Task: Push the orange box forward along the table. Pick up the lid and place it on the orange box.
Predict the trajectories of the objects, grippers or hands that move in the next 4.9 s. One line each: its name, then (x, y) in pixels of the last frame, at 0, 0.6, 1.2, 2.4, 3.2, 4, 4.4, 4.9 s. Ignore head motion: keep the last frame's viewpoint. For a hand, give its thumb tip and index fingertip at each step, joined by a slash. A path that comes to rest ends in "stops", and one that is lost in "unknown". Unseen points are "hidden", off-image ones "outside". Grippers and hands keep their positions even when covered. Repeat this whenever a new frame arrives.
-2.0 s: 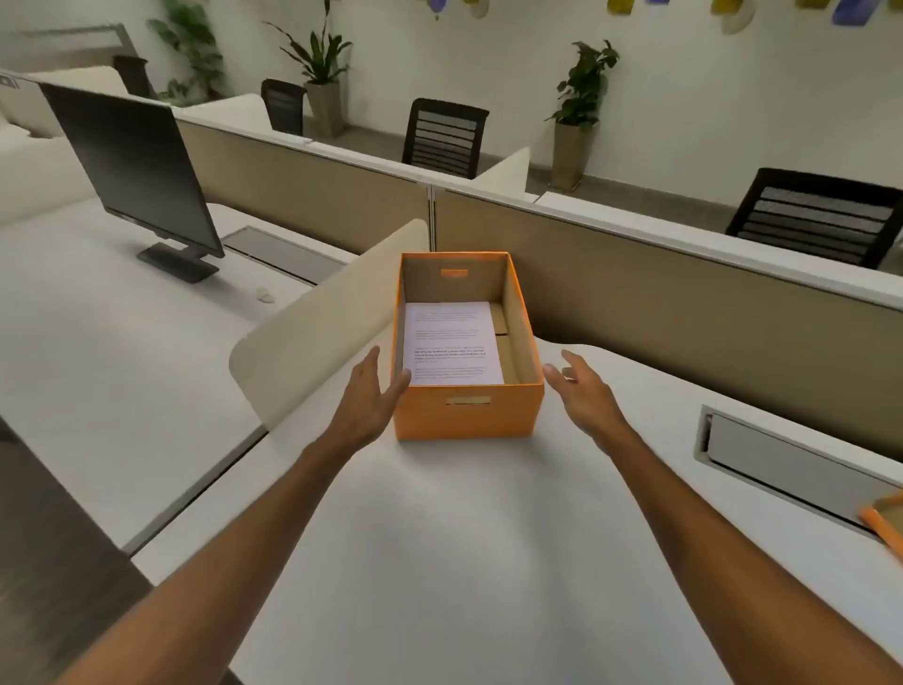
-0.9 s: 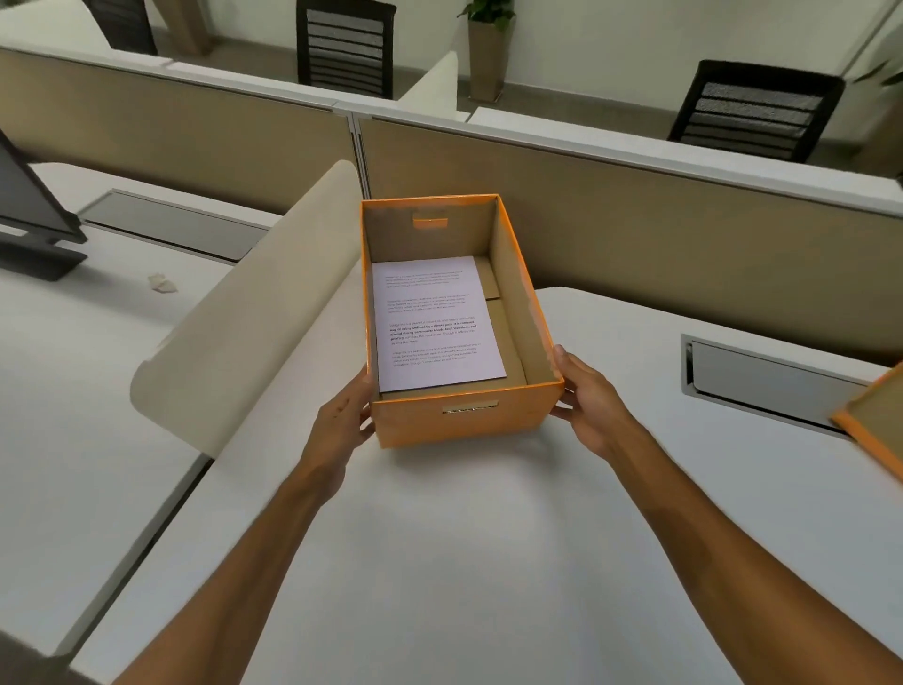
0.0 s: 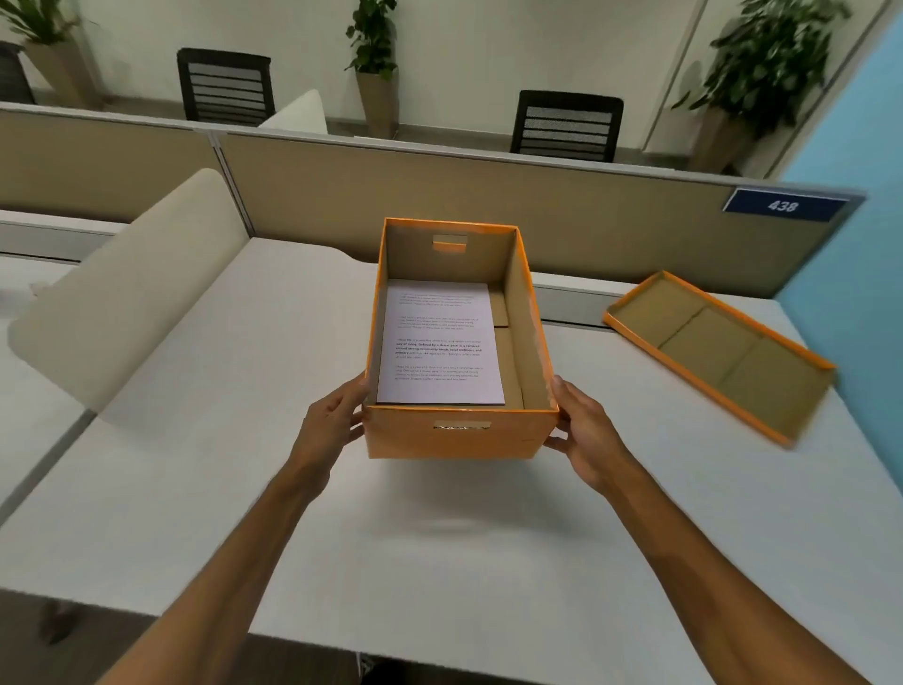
orange cardboard box: (456, 346) (516, 432) (520, 469) (469, 452) stops
orange box lid: (720, 356) (720, 356) (720, 356) (720, 356) (720, 356) (721, 347) (717, 345) (742, 340)
left hand: (368, 373)/(379, 367) (435, 478)/(440, 465) (423, 542)/(428, 518) (596, 536)/(576, 482) (825, 474)/(788, 436) (743, 404)/(717, 407) (747, 398)/(740, 401) (782, 390)/(751, 376)
right hand: (555, 379)/(534, 376) (648, 498)/(616, 488) (652, 575)/(623, 557) (716, 561)/(709, 534) (902, 491)/(888, 473) (809, 427)/(808, 423) (797, 421)/(794, 422) (848, 421)/(849, 424)

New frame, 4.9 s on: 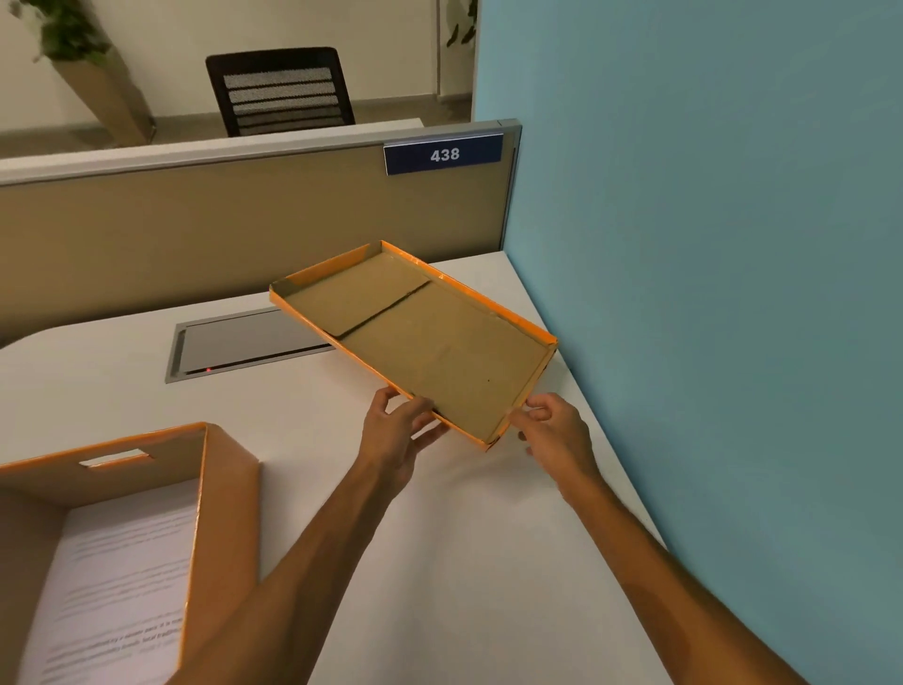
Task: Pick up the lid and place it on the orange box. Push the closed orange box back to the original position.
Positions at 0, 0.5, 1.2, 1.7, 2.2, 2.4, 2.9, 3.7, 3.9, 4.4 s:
orange box lid: (416, 336) (349, 322) (302, 303) (151, 375) outside (11, 563) (41, 666) (55, 673) (55, 671) (66, 660)
left hand: (436, 401)/(418, 386) (414, 445)/(378, 419) (206, 513)/(194, 462) outside outside outside outside outside outside outside
right hand: (508, 412)/(521, 408) (428, 514)/(441, 466) (369, 499)/(383, 469) (153, 660)/(224, 557) outside/(71, 676) outside outside outside outside outside

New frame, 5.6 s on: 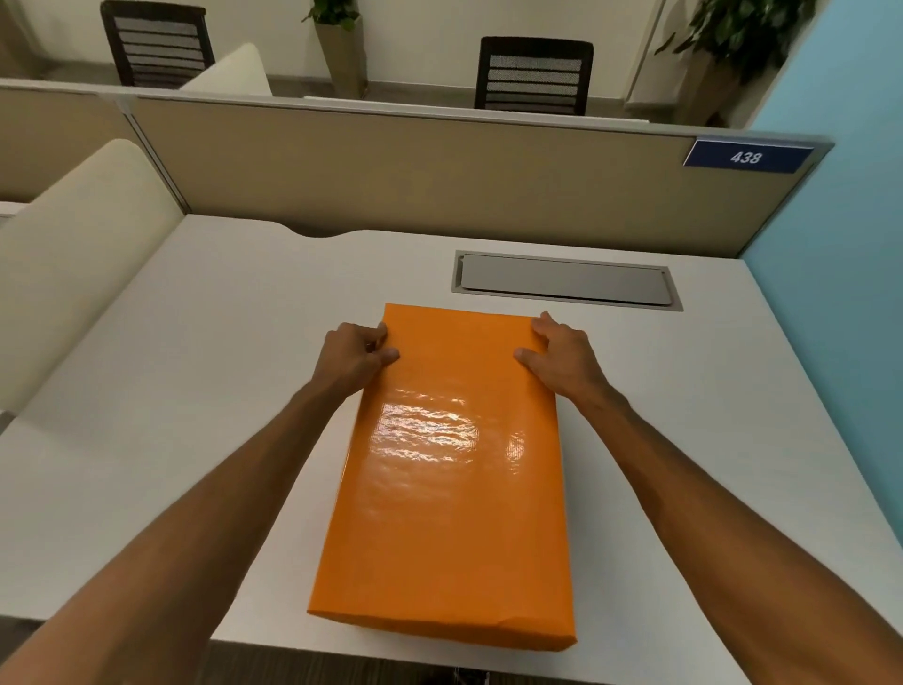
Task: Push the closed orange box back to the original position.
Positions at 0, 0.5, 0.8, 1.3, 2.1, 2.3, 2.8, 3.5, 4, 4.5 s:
orange cardboard box: hidden hidden hidden (433, 659) (422, 617) (406, 585) (303, 516) (106, 358) (97, 317) (97, 310)
orange box lid: (453, 459) (453, 461) (456, 458) (455, 468) (431, 427) (406, 404) (308, 364) (181, 265) (165, 242) (163, 234)
left hand: (398, 349)/(378, 329) (398, 349)/(376, 326) (384, 387)/(377, 374) (357, 452)/(346, 433) (340, 429)/(335, 410) (314, 413)/(306, 394) (210, 375)/(205, 358) (96, 260)/(102, 249) (88, 238)/(97, 229) (85, 225)/(90, 219)
right hand: (514, 349)/(536, 319) (517, 350)/(539, 317) (527, 390)/(557, 356) (548, 461)/(562, 443) (517, 433)/(528, 401) (488, 405)/(499, 373) (387, 350)/(402, 326) (243, 268)/(274, 257) (212, 243)/(246, 238) (212, 234)/(249, 228)

